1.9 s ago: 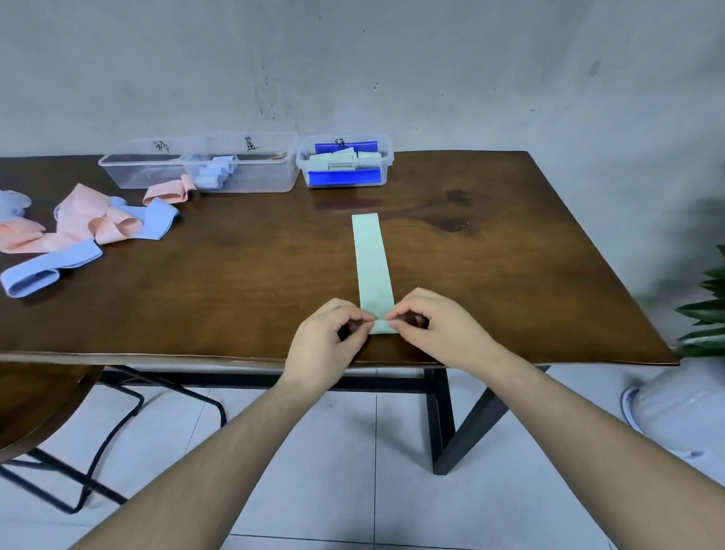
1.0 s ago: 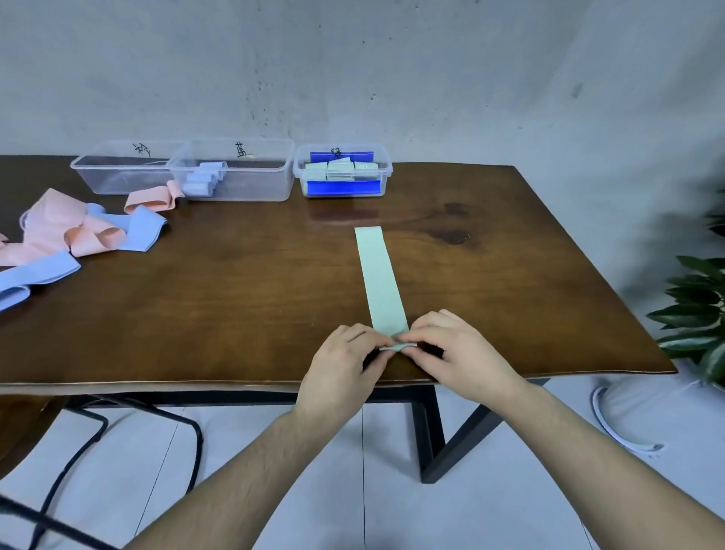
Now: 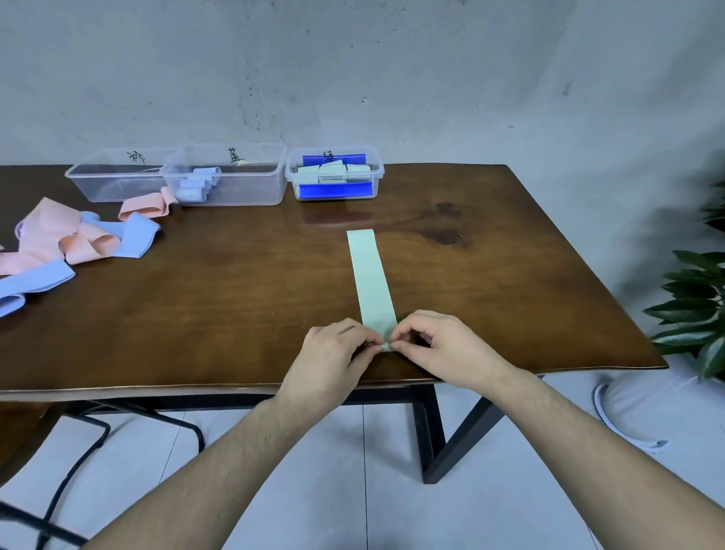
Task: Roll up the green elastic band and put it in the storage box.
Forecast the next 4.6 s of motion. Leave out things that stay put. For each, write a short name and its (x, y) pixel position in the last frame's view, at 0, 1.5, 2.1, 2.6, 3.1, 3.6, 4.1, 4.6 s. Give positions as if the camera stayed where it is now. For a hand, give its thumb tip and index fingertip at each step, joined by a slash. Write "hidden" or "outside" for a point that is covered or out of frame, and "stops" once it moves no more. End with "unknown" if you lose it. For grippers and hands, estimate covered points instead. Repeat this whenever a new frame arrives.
left hand: (377, 345)/(381, 341) (374, 348)/(377, 339) (371, 340)/(374, 336) (369, 336)/(377, 332) (372, 335)/(380, 324) (373, 356)/(376, 345) (375, 349)/(377, 338) (375, 350)/(378, 337)
right hand: (394, 343)/(388, 343) (392, 349)/(382, 337) (390, 341)/(384, 334) (386, 341)/(380, 325) (389, 337)/(379, 319) (395, 346)/(385, 335) (398, 352)/(387, 338) (393, 347)/(384, 333)

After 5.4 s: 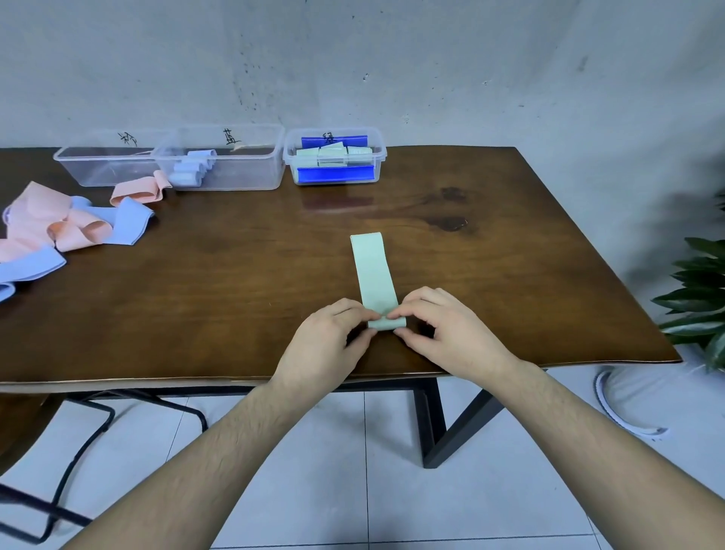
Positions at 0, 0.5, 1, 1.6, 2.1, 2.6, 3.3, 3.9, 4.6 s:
green elastic band: (375, 282) (374, 279) (374, 278) (377, 297) (378, 298) (377, 294) (376, 292) (376, 288) (375, 283)
left hand: (372, 327)/(378, 314) (369, 322)/(378, 312) (377, 319)/(380, 298) (373, 345)/(375, 333) (375, 341)/(377, 327) (374, 336)/(375, 321) (372, 327)/(378, 312) (372, 319)/(375, 303) (372, 314)/(374, 294)
right hand: (400, 331)/(388, 316) (396, 328)/(384, 307) (392, 318)/(381, 298) (398, 341)/(388, 324) (397, 343)/(387, 322) (393, 333)/(385, 318) (394, 329)/(385, 306) (392, 320)/(383, 299) (393, 312)/(383, 289)

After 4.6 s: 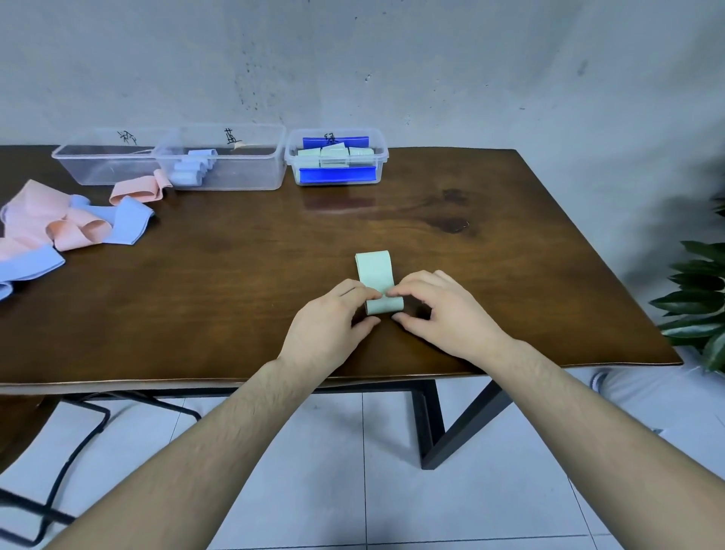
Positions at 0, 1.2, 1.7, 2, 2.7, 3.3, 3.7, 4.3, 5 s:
green elastic band: (378, 285) (386, 323) (386, 318) (385, 317) (384, 312) (385, 308) (384, 306) (383, 299) (382, 291)
left hand: (375, 315)/(377, 295) (377, 354)/(378, 332) (377, 342)/(380, 323) (372, 345)/(379, 326) (370, 332)/(376, 312) (371, 325)/(376, 305) (371, 323)/(378, 300) (371, 311)/(376, 286) (370, 297)/(375, 277)
right hand: (396, 313)/(387, 291) (399, 355)/(392, 336) (399, 347)/(388, 325) (396, 340)/(386, 321) (395, 329)/(385, 308) (395, 321)/(383, 298) (394, 314)/(384, 297) (394, 306)/(385, 285) (391, 298)/(381, 276)

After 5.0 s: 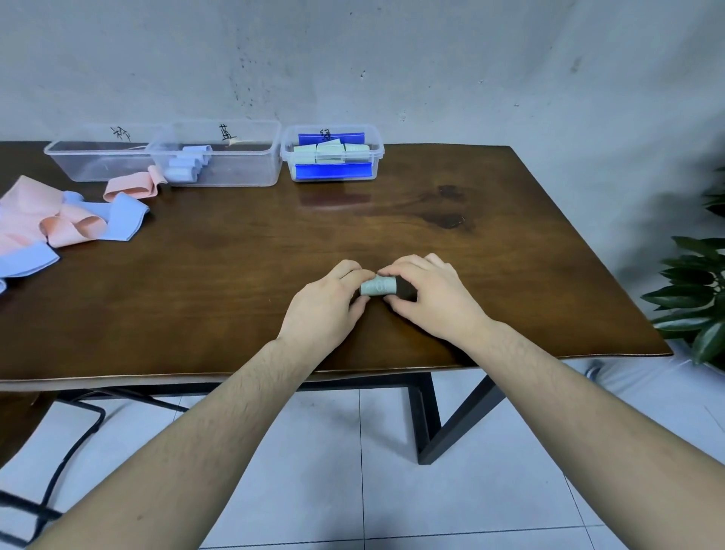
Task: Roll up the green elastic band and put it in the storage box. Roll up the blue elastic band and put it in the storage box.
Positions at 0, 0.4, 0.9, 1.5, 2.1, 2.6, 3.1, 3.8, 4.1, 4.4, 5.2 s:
green elastic band: (378, 286) (377, 279) (371, 262) (341, 222) (333, 168) (349, 117) (354, 142) (352, 160) (351, 160) (349, 160) (355, 149)
left hand: (367, 292)/(371, 272) (370, 286)/(369, 260) (360, 269)/(362, 248) (321, 221)/(342, 229) (323, 172)/(354, 180) (358, 116)/(350, 110) (337, 129)/(338, 130) (340, 146)/(338, 146) (340, 147)/(338, 146) (340, 149)/(338, 147) (338, 136)/(333, 139)
right hand: (387, 293)/(377, 271) (384, 286)/(377, 264) (377, 269)/(369, 243) (322, 219)/(332, 204) (325, 178)/(326, 155) (351, 130)/(351, 115) (363, 146)/(359, 136) (353, 163)/(353, 161) (352, 162)/(351, 156) (351, 161)/(352, 152) (348, 132)/(348, 132)

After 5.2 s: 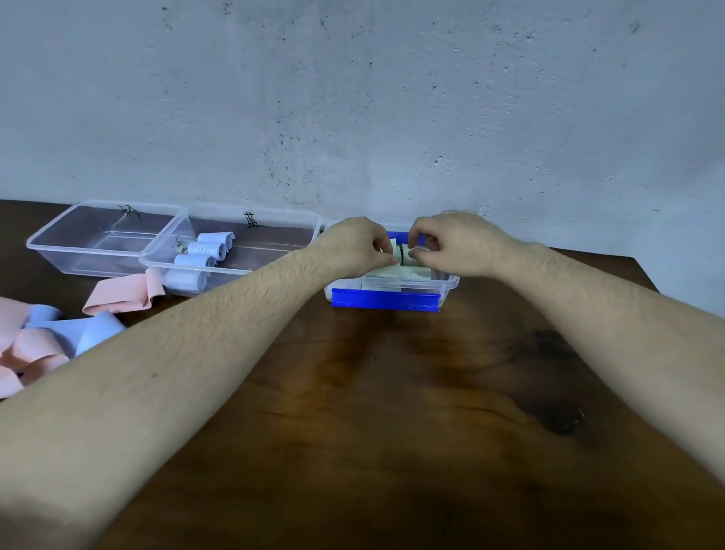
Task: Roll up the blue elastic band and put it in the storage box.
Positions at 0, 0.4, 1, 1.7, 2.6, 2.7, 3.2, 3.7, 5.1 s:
blue elastic band: (91, 336) (91, 336) (91, 336) (110, 351) (124, 329) (150, 333) (157, 419) (192, 457) (236, 451)
left hand: (397, 255)/(389, 254) (351, 266)/(345, 279) (157, 407)/(157, 403) (67, 391)/(63, 353) (41, 307)/(26, 313) (38, 303)/(19, 315) (54, 330)/(51, 330) (40, 368)/(38, 377) (207, 402)/(211, 394)
right hand: (412, 248)/(410, 245) (360, 253)/(360, 265) (157, 398)/(157, 401) (113, 352)/(95, 334) (87, 315)/(84, 327) (106, 299)/(96, 311) (97, 386)/(109, 381) (128, 509)/(117, 486) (229, 512)/(229, 503)

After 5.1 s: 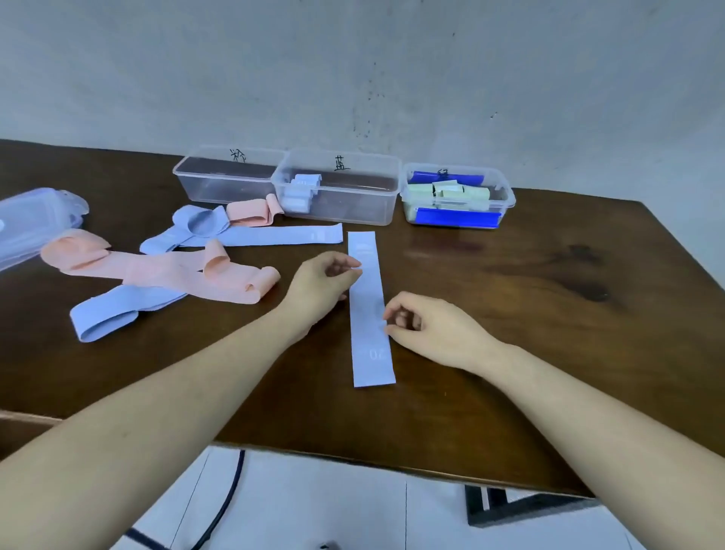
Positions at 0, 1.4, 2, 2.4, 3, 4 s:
blue elastic band: (368, 308) (385, 329) (384, 325) (384, 324) (383, 322) (379, 328)
left hand: (357, 265)/(358, 261) (379, 397)/(387, 392) (386, 405)/(391, 393) (382, 393)/(386, 386) (384, 396)/(384, 382) (384, 395)/(381, 392)
right hand: (386, 327)/(385, 321) (407, 401)/(394, 387) (402, 403)/(396, 397) (404, 393)/(393, 382) (401, 399)/(393, 381) (402, 393)/(391, 376)

